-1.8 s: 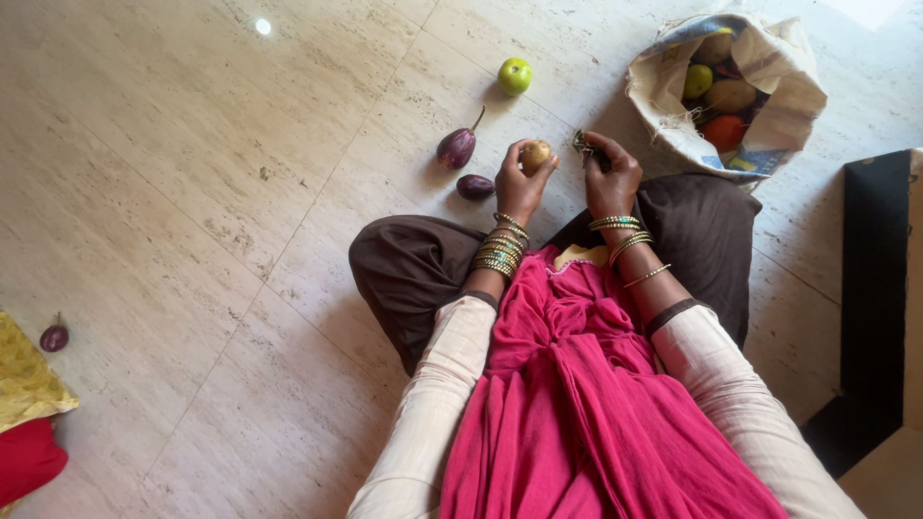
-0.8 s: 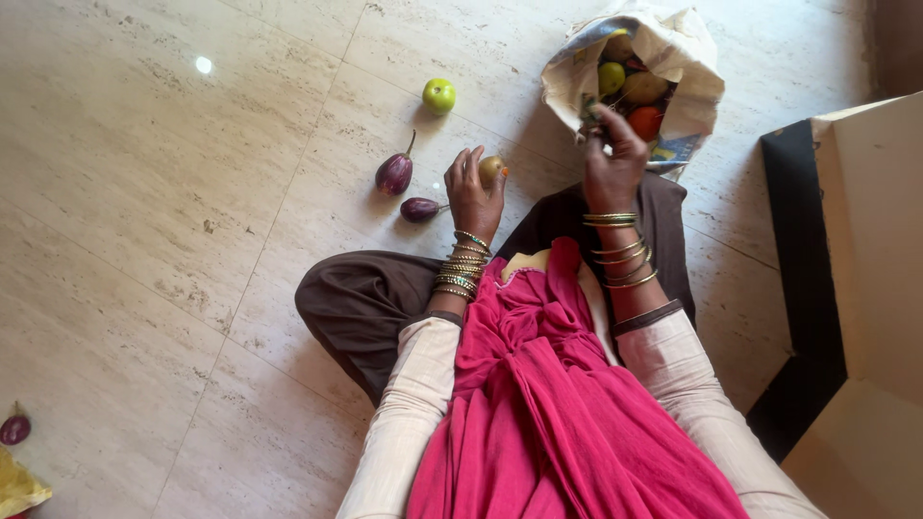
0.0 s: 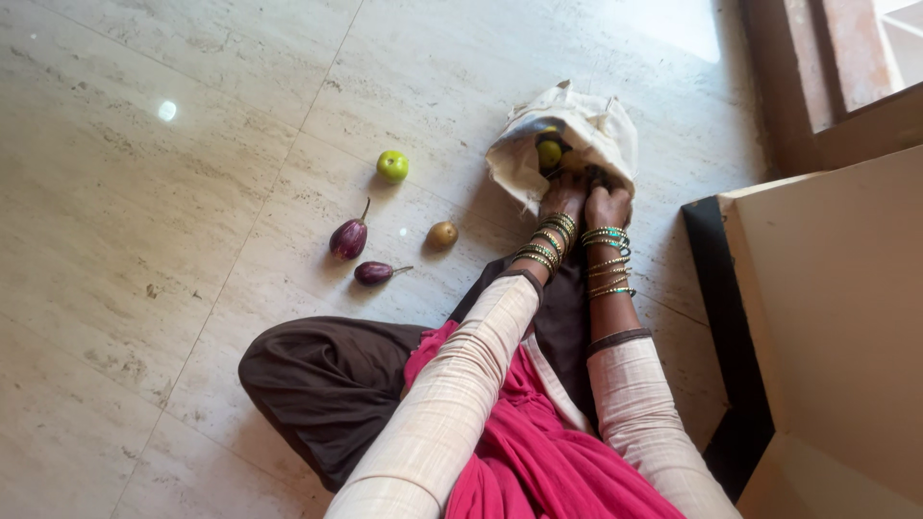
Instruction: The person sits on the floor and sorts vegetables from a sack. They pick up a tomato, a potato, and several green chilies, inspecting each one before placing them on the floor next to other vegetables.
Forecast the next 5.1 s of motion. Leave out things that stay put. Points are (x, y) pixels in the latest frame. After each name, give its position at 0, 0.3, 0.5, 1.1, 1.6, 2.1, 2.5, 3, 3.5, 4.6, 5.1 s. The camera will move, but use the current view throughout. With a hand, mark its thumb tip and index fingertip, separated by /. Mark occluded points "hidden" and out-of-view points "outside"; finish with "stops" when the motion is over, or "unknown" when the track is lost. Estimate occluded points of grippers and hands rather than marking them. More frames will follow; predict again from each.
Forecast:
orange-red tomato: (569, 200) (563, 201) (506, 220) (412, 288) (424, 284) (420, 278) (426, 284) (416, 275) (421, 273) (431, 275) (425, 266)
small crumpled wiping cloth: (597, 177) (600, 185) (578, 194) (440, 277) (423, 289) (409, 298) (414, 301) (405, 300) (406, 297) (426, 277) (411, 287)
left hand: (585, 191)/(581, 180) (571, 210)/(558, 181) (508, 220)/(506, 198) (405, 295)/(402, 262) (418, 289)/(422, 261) (408, 283)/(418, 257) (414, 288)/(423, 262) (400, 275)/(409, 259) (404, 271)/(418, 265) (414, 277)/(424, 258) (413, 275)/(415, 254)
right hand: (600, 185)/(603, 176) (598, 184)/(600, 172) (582, 201)/(582, 187) (447, 277)/(442, 265) (440, 304)/(423, 294) (436, 310)/(414, 303) (438, 312)/(417, 305) (429, 312)/(407, 308) (431, 312)/(407, 306) (441, 292)/(422, 284) (430, 302)/(410, 297)

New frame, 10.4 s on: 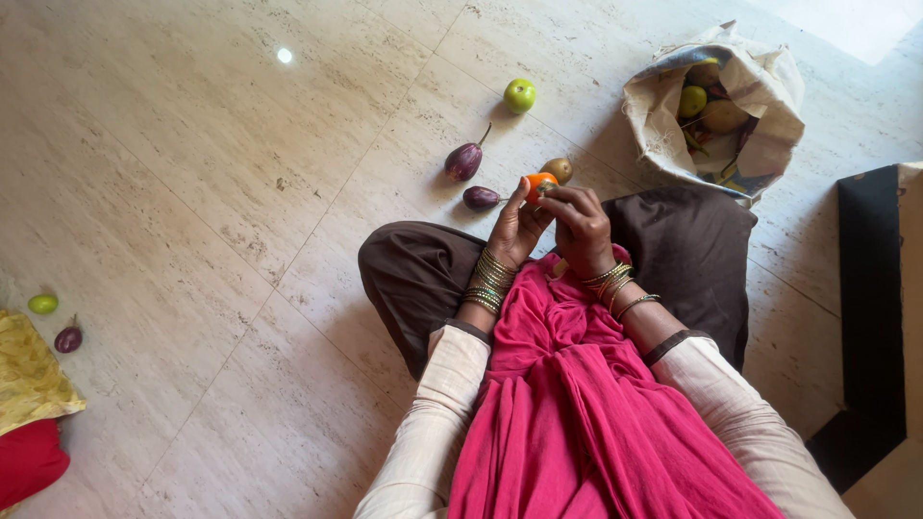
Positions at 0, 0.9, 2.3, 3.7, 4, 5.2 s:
small crumpled wiping cloth: (545, 189) (567, 179) (561, 180) (571, 173) (543, 191) (561, 179)
left hand: (523, 182)/(540, 180) (527, 186)/(546, 182) (554, 203)/(544, 172) (541, 193)/(550, 180) (529, 188)/(536, 172) (551, 203)/(544, 169)
right hand: (559, 209)/(543, 198) (570, 194)/(563, 179) (571, 197)/(560, 181) (579, 185)/(575, 170) (559, 206)/(546, 195) (569, 199)/(558, 183)

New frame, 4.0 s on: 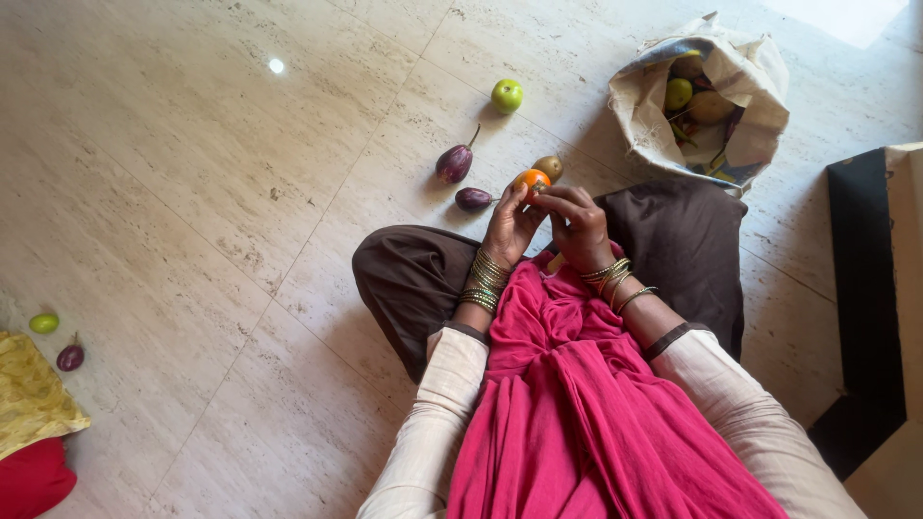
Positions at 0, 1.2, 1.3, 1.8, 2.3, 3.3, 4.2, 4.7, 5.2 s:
small crumpled wiping cloth: (538, 190) (555, 177) (555, 177) (555, 182) (542, 183) (558, 176) (538, 192) (540, 186) (554, 176)
left hand: (524, 187)/(531, 172) (546, 202)/(539, 168) (552, 208)/(540, 168) (538, 194)/(539, 175) (525, 186)/(540, 183) (523, 184)/(541, 186) (556, 210)/(541, 176) (557, 212)/(540, 176) (544, 198)/(546, 184)
right hand: (554, 205)/(540, 194) (564, 198)/(552, 182) (563, 198)/(551, 183) (562, 195)/(553, 182) (557, 204)/(540, 191) (563, 192)/(554, 178) (555, 212)/(537, 196) (557, 210)/(541, 193) (566, 193)/(554, 177)

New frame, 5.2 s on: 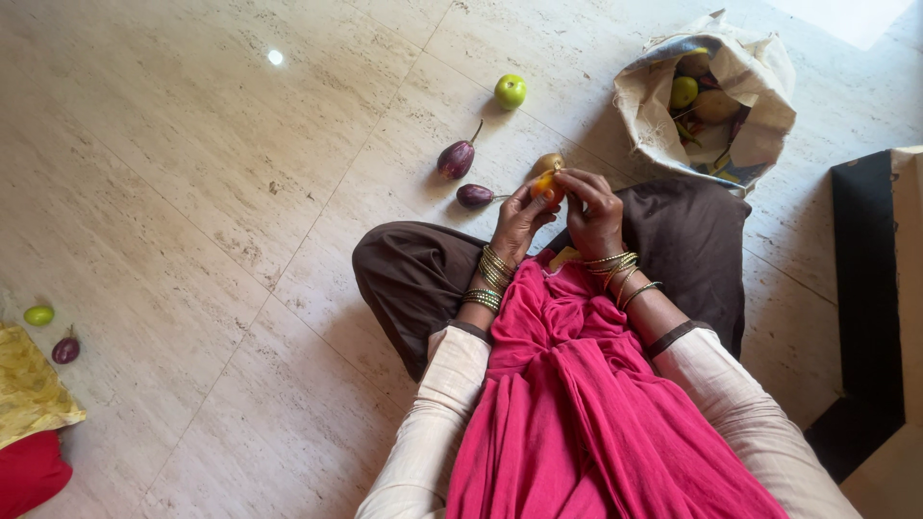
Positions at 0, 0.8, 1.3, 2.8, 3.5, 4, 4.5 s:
small crumpled wiping cloth: (557, 173) (553, 177) (547, 179) (542, 184) (549, 179) (532, 193) (528, 190)
left hand: (546, 195)/(548, 181) (531, 186)/(536, 175) (528, 182)/(540, 175) (522, 180)/(539, 169) (526, 183)/(539, 180) (512, 176)/(533, 178) (514, 180)/(533, 181)
right hand: (569, 190)/(557, 174) (561, 195)/(551, 180) (558, 198)/(547, 182) (560, 207)/(541, 192) (562, 199)/(547, 184) (551, 213)/(531, 200) (540, 216)/(525, 204)

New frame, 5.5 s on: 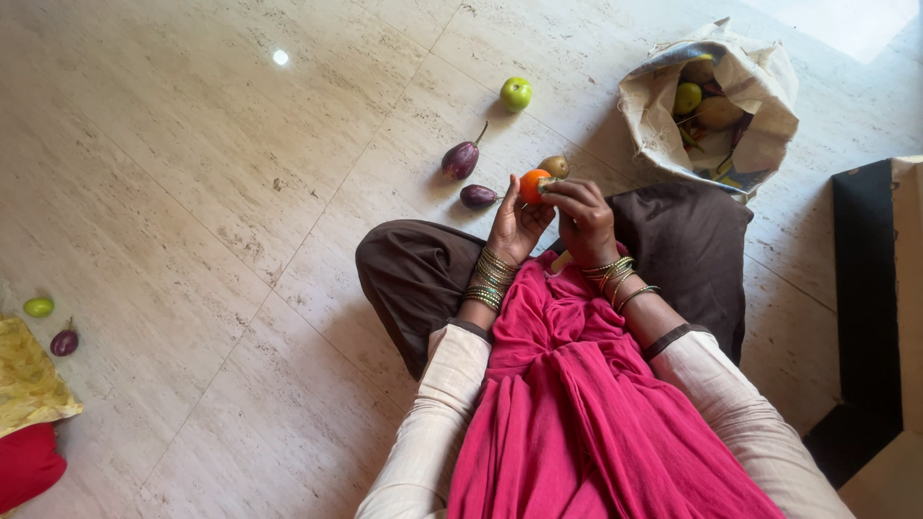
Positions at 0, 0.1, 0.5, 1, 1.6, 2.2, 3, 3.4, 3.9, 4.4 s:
left hand: (510, 178)/(538, 182) (518, 179)/(544, 184) (528, 186)/(539, 173) (535, 187)/(546, 175) (514, 178)/(539, 179) (519, 180)/(542, 180) (526, 182)/(539, 174) (554, 204)/(541, 167) (540, 191)/(543, 176) (535, 188)/(543, 178)
right hand: (561, 205)/(545, 196) (569, 195)/(556, 183) (559, 210)/(541, 194) (569, 197)/(555, 179) (562, 198)/(546, 183) (561, 199)/(546, 183) (569, 197)/(556, 180) (556, 214)/(538, 195) (571, 196)/(560, 178) (569, 206)/(550, 188)

